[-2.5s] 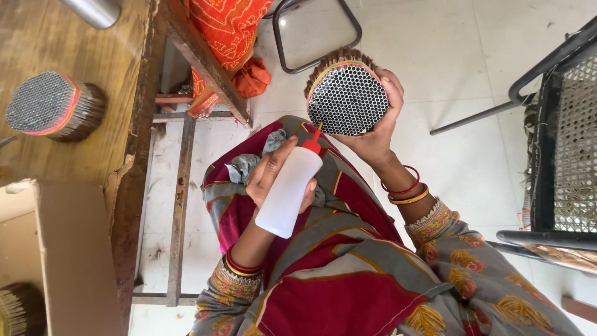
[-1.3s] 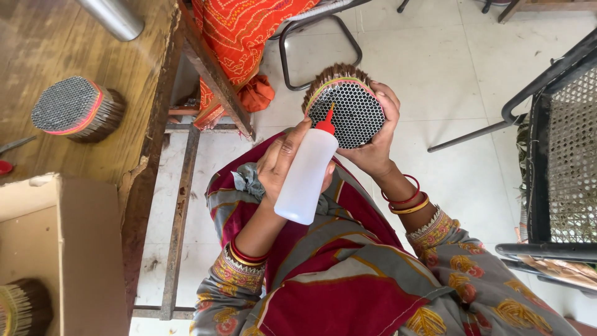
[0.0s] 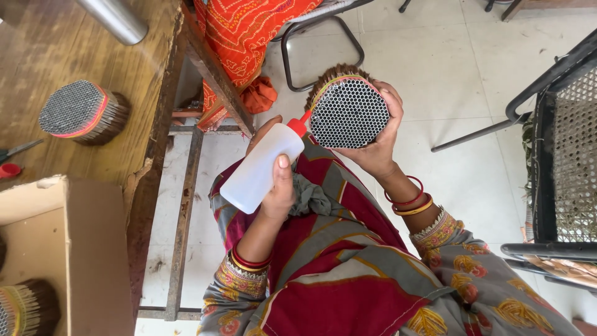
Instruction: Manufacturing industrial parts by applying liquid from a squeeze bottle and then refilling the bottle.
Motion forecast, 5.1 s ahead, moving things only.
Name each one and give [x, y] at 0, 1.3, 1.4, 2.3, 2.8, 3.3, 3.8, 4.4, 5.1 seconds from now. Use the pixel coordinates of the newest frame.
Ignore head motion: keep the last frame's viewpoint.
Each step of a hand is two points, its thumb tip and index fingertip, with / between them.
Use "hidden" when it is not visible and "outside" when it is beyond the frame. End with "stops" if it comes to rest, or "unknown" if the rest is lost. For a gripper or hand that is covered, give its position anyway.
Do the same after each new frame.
white plastic squeeze bottle: [263, 168] [302, 171] [297, 169] [279, 169] [257, 186] [231, 182] [267, 205] [238, 200] [266, 201]
red nozzle cap: [298, 125] [319, 121] [315, 122] [299, 148] [292, 160] [276, 163] [296, 165] [280, 168] [296, 160]
round bundle of brush tips with yellow and pink bands: [347, 109] [338, 118] [336, 123] [325, 161] [320, 164] [323, 161] [324, 162] [327, 156] [330, 152]
left hand: [286, 156]/[272, 124] [324, 150]/[308, 132] [319, 149]/[306, 132] [303, 159]/[291, 147] [284, 175]/[272, 161] [236, 172]/[264, 160] [294, 185]/[278, 166] [255, 190]/[256, 165] [293, 185]/[271, 158]
right hand: [324, 144]/[385, 91] [322, 149]/[370, 103] [322, 151]/[365, 107] [318, 194]/[338, 138] [315, 195]/[336, 141] [314, 194]/[345, 138] [314, 192]/[345, 141] [317, 192]/[350, 136] [316, 186]/[351, 132]

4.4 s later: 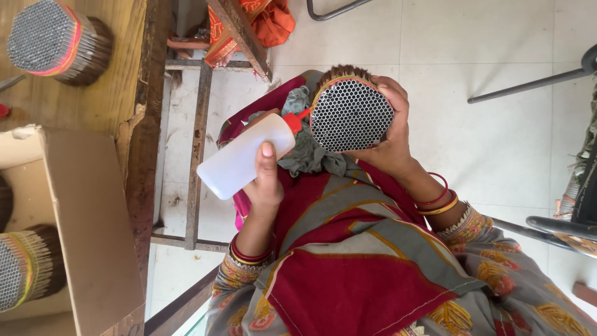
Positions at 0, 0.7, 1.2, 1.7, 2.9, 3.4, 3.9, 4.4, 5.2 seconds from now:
white plastic squeeze bottle: [247, 156] [278, 159] [303, 172] [324, 179] [324, 163] [328, 156] [294, 159] [324, 156] [310, 169]
red nozzle cap: [295, 121] [314, 113] [348, 137] [360, 139] [353, 115] [352, 109] [336, 117] [346, 108] [340, 124]
round bundle of brush tips with yellow and pink bands: [351, 110] [354, 105] [380, 85] [385, 77] [364, 93] [361, 96] [369, 94] [357, 99] [377, 87]
left hand: [266, 146]/[268, 116] [309, 143]/[286, 109] [333, 166]/[320, 129] [354, 166]/[341, 136] [353, 146]/[329, 115] [353, 135]/[332, 111] [325, 143]/[306, 112] [347, 136]/[325, 108] [338, 153]/[318, 123]
right hand: [335, 150]/[382, 86] [334, 143]/[384, 81] [349, 124]/[421, 62] [350, 120]/[430, 58] [345, 124]/[401, 79] [343, 127]/[391, 83] [346, 134]/[407, 72] [342, 132]/[389, 83] [349, 127]/[420, 68]

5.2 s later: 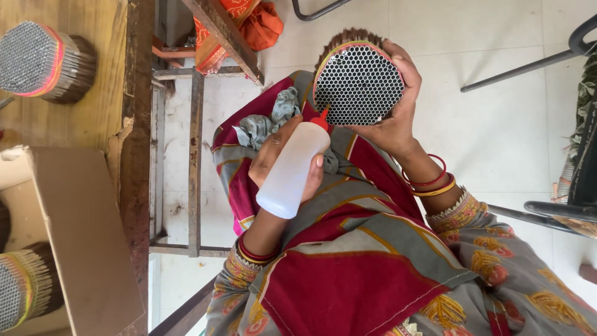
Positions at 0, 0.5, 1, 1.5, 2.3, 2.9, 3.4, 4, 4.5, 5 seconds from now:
white plastic squeeze bottle: [294, 169] [283, 175] [277, 180] [282, 180] [292, 180] [293, 174] [295, 164] [264, 179] [286, 185] [303, 176]
red nozzle cap: [321, 121] [311, 125] [311, 135] [311, 132] [308, 128] [312, 119] [310, 111] [306, 132] [320, 135] [319, 123]
round bundle of brush tips with yellow and pink bands: [357, 80] [341, 92] [340, 101] [366, 95] [358, 98] [351, 108] [349, 110] [369, 94] [373, 81] [366, 90]
left hand: [321, 150]/[299, 122] [303, 158]/[301, 135] [309, 159]/[286, 132] [309, 159]/[293, 134] [317, 157]/[286, 130] [320, 149]/[288, 122] [316, 138]/[289, 116] [292, 162]/[278, 130] [316, 163]/[300, 138] [328, 154]/[297, 124]
right hand: [335, 122]/[397, 58] [335, 131]/[360, 68] [334, 135]/[355, 77] [342, 133]/[404, 73] [340, 133]/[393, 79] [337, 141]/[381, 88] [336, 143]/[375, 95] [350, 139]/[412, 66] [354, 130]/[419, 55] [346, 133]/[403, 68]

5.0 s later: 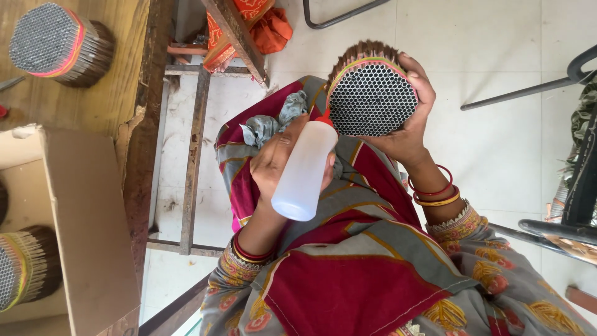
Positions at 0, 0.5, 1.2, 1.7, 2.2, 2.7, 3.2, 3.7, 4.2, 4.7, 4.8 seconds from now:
white plastic squeeze bottle: [305, 170] [295, 174] [308, 169] [289, 175] [307, 168] [308, 168] [307, 165] [276, 170] [270, 167] [283, 168] [294, 168]
red nozzle cap: [325, 119] [324, 126] [334, 120] [322, 127] [334, 121] [331, 120] [332, 117] [320, 128] [318, 131] [333, 133] [343, 132]
round bundle of brush tips with yellow and pink bands: [371, 92] [377, 81] [372, 87] [380, 78] [377, 81] [377, 82] [376, 81] [388, 75] [388, 77] stops
left hand: [331, 150]/[303, 117] [327, 157]/[306, 129] [337, 151]/[313, 121] [319, 154]/[302, 128] [337, 148]/[321, 129] [334, 148]/[312, 119] [335, 145]/[314, 121] [306, 154]/[291, 123] [298, 158]/[288, 123] [313, 160]/[304, 125] [328, 160]/[316, 122]
right hand: [348, 134]/[410, 73] [347, 123]/[422, 61] [345, 127]/[414, 67] [348, 122]/[424, 60] [348, 123]/[422, 59] [347, 125]/[421, 61] [347, 125]/[420, 61] [357, 124]/[434, 54] [357, 125]/[433, 58] stops

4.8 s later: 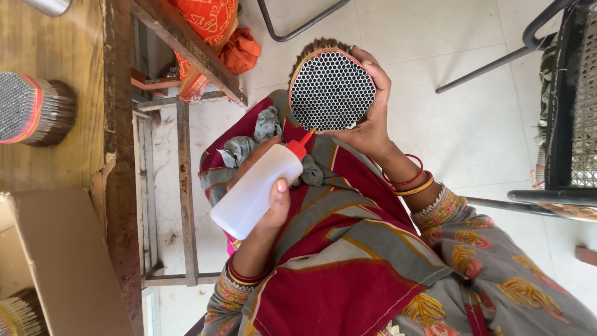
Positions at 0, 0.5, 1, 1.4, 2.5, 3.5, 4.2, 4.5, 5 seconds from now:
white plastic squeeze bottle: [257, 190] [306, 177] [314, 182] [308, 193] [264, 181] [199, 243] [187, 183] [182, 194] [32, 305]
red nozzle cap: [298, 147] [329, 126] [334, 132] [333, 142] [286, 123] [232, 215] [217, 154] [202, 159] [42, 253]
round bundle of brush tips with yellow and pink bands: [331, 88] [320, 95] [320, 95] [319, 95] [296, 113] outside outside stops
grey-blue cloth rag: [257, 138] [257, 138] [257, 138] [257, 138] [257, 138] [257, 138] [271, 163] [174, 151] outside
left hand: [285, 177]/[272, 142] [335, 155]/[315, 132] [341, 161]/[322, 141] [336, 173]/[323, 152] [289, 157]/[258, 127] [193, 237]/[227, 221] [183, 175]/[213, 167] [173, 187]/[200, 170] [13, 305]/[75, 262]
right hand: [315, 135]/[367, 62] [311, 133]/[349, 72] [310, 131]/[347, 73] [311, 131]/[354, 66] [309, 144]/[353, 73] [108, 97]/[94, 24] [279, 142]/[273, 134] [214, 147]/[206, 141] [38, 214]/[13, 186]

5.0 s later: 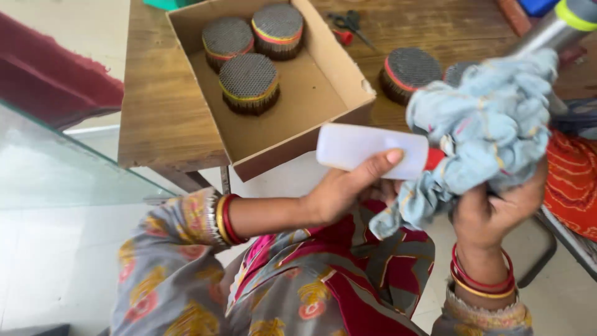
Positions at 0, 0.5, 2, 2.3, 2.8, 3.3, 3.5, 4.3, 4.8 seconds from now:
white plastic squeeze bottle: [373, 151] [368, 4] [357, 34] [361, 11] [350, 29] [346, 37] [349, 36] [352, 28] [350, 31]
red nozzle cap: [435, 160] outside outside outside outside outside outside [382, 39] hidden
grey-blue cloth rag: [480, 131] outside [400, 57] [400, 57] [400, 57] [400, 57] [400, 57] [400, 57] outside
left hand: [392, 155]/[409, 167] [379, 49]/[367, 61] outside/[388, 29] [377, 45]/outside [355, 29]/[354, 20] [356, 48]/[353, 20] [359, 44]/[360, 21] [360, 57]/[357, 6] [364, 53]/[349, 4]
right hand: [479, 157]/[506, 136] outside outside outside outside [365, 5]/outside [372, 5]/outside [371, 81]/[386, 77] [392, 34]/[376, 11]

